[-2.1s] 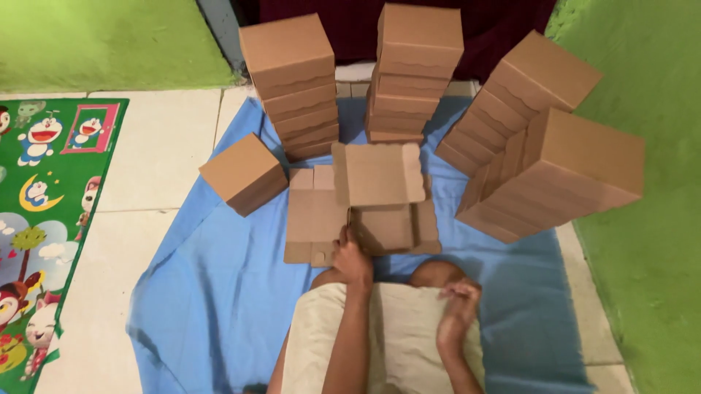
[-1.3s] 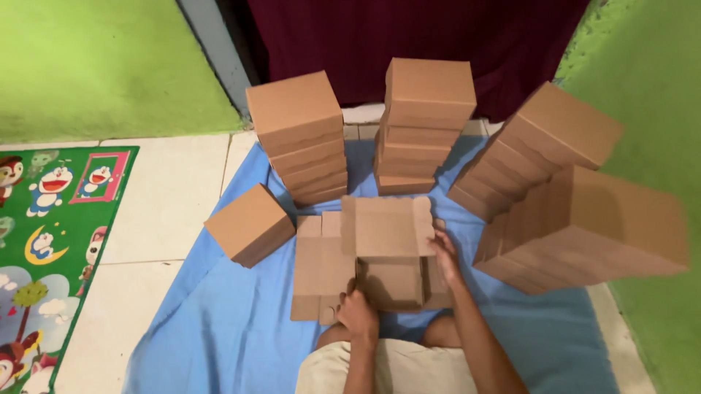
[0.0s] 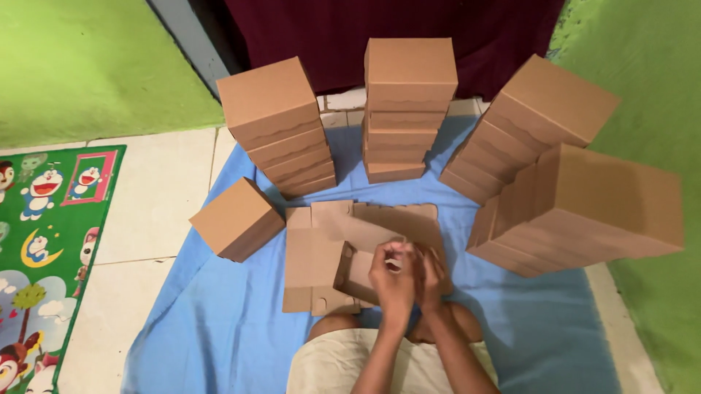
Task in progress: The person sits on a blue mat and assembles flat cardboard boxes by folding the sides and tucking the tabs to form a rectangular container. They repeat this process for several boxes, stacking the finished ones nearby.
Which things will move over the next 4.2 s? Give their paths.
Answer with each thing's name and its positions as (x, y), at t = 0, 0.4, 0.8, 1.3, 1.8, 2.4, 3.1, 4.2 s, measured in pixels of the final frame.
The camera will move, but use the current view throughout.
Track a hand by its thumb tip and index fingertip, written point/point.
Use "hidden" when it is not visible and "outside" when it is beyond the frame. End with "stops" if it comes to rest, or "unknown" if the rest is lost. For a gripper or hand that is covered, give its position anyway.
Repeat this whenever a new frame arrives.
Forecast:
brown cardboard box with scalloped lid: (370, 263) (363, 260) (354, 261) (351, 262) (349, 256) (348, 257) (348, 259) (368, 270)
left hand: (411, 250)/(406, 250) (392, 270)/(389, 264) (386, 273)/(381, 272) (386, 276)/(386, 272) (389, 272)/(386, 270) (388, 275)/(385, 273) (384, 274)/(386, 269) (348, 273)/(355, 272)
right hand: (411, 261)/(417, 247) (418, 260)/(425, 254) (401, 264)/(401, 259) (395, 268)/(397, 264) (394, 267)/(395, 271) (394, 271)/(394, 277) (397, 272)/(399, 272) (417, 268)/(422, 248)

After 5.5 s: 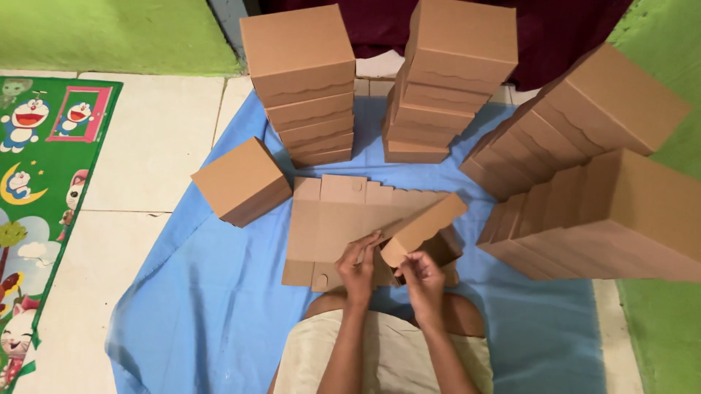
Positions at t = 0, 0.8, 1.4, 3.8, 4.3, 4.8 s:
brown cardboard box with scalloped lid: (422, 239) (428, 241) (427, 243) (425, 254) (427, 258) (428, 259)
left hand: (373, 247)/(375, 235) (388, 245)/(392, 246) (393, 247)/(393, 247) (386, 245)/(385, 229) stops

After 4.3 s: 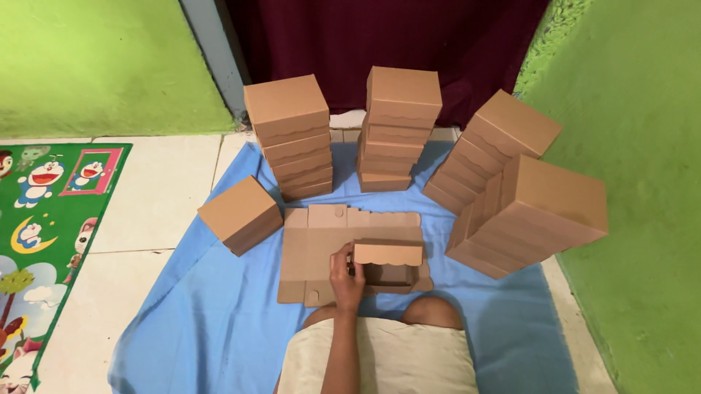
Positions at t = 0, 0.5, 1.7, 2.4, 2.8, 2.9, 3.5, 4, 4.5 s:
brown cardboard box with scalloped lid: (388, 265) (389, 266) (386, 262) (378, 262) (370, 262) (371, 263) (367, 258) stops
left hand: (355, 260)/(353, 245) (355, 260)/(353, 245) (352, 253)/(352, 245) (343, 258)/(353, 236) (335, 288)/(346, 261) (334, 290)/(338, 263) (347, 270)/(343, 275) (347, 271)/(337, 275) (347, 270)/(330, 265)

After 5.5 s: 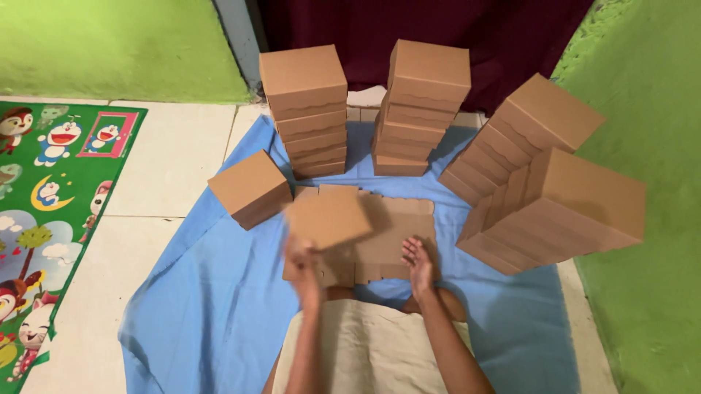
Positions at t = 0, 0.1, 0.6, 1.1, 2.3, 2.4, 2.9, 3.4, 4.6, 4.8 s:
brown cardboard box with scalloped lid: (329, 219) (287, 204) (239, 171) (241, 166) stops
unfolded brown cardboard box blank: (367, 243) (367, 243) (367, 243) (367, 243) (361, 232) (362, 232) (360, 235) (362, 232) (355, 264) (364, 274)
left hand: (307, 245)/(291, 235) (267, 233)/(250, 231) (219, 185)/(209, 203) (223, 185)/(223, 198) (309, 260)/(295, 248) (307, 258)/(294, 248) (297, 256)/(287, 254) (283, 255)/(289, 262) (325, 251)/(323, 246) (314, 252)/(315, 232)
right hand: (419, 241)/(409, 236) (420, 242)/(408, 237) (413, 243)/(403, 239) (398, 244)/(392, 243) (361, 273)/(361, 266) (364, 270)/(361, 262) (365, 267)/(368, 265) (371, 254)/(373, 259) (395, 266)/(396, 270) (401, 267)/(401, 273)

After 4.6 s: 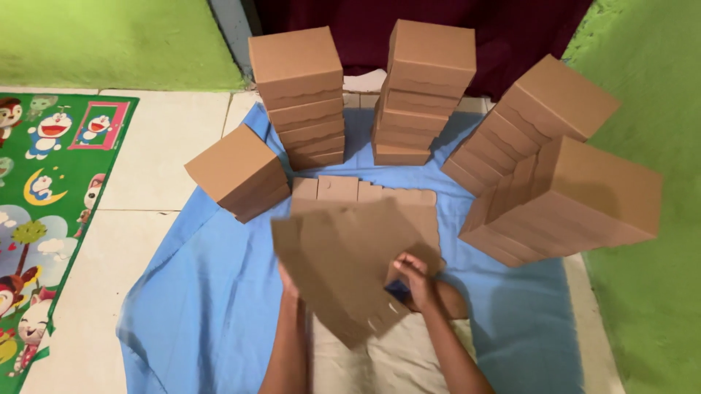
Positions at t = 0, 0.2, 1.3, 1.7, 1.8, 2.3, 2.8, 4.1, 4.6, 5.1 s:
unfolded brown cardboard box blank: (353, 263) (360, 275) (347, 285) (372, 212) (370, 204) (373, 201) (369, 193) (368, 205) stops
left hand: (322, 247)/(320, 241) (309, 252)/(310, 229) (336, 344)/(334, 339) (355, 264)/(363, 265) (359, 247)/(365, 251) (367, 243)/(370, 249) (393, 259)/(384, 250) stops
right hand: (395, 260)/(397, 265) (402, 261)/(401, 267) (418, 244)/(425, 238) (454, 167)/(470, 154) (443, 168)/(472, 150) (413, 243)/(416, 239) (404, 243)/(409, 239) (390, 253)/(393, 255) stops

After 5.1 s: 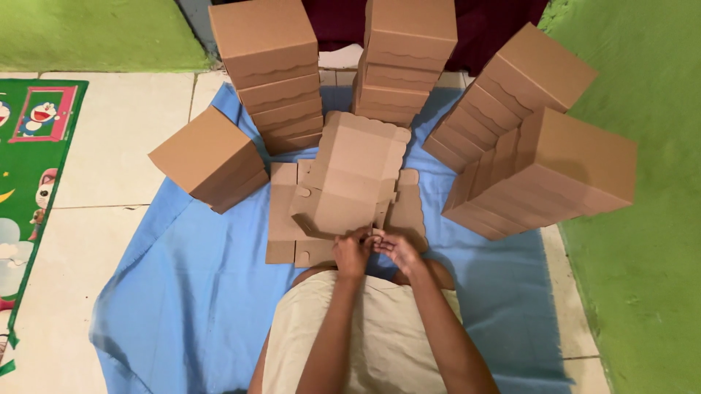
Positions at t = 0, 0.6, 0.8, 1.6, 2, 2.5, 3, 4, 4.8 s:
unfolded brown cardboard box blank: (353, 186) (350, 184) (350, 184) (351, 183) (354, 184) (356, 184) (366, 185) (382, 189) (383, 184)
left hand: (373, 240)/(369, 232) (372, 237)/(369, 230) (374, 238)/(369, 230) (375, 237)/(371, 229) (385, 237)/(373, 229) (385, 232)/(374, 229) (341, 230)/(332, 223) (352, 237)/(350, 226) (357, 236)/(349, 231)
right hand: (377, 231)/(377, 235) (377, 233)/(378, 233) (376, 233)/(378, 232) (375, 234)/(377, 231) (377, 232)/(378, 228) (375, 230)/(381, 220) (405, 224)/(409, 213) (379, 227)/(383, 230) (374, 228)/(378, 231)

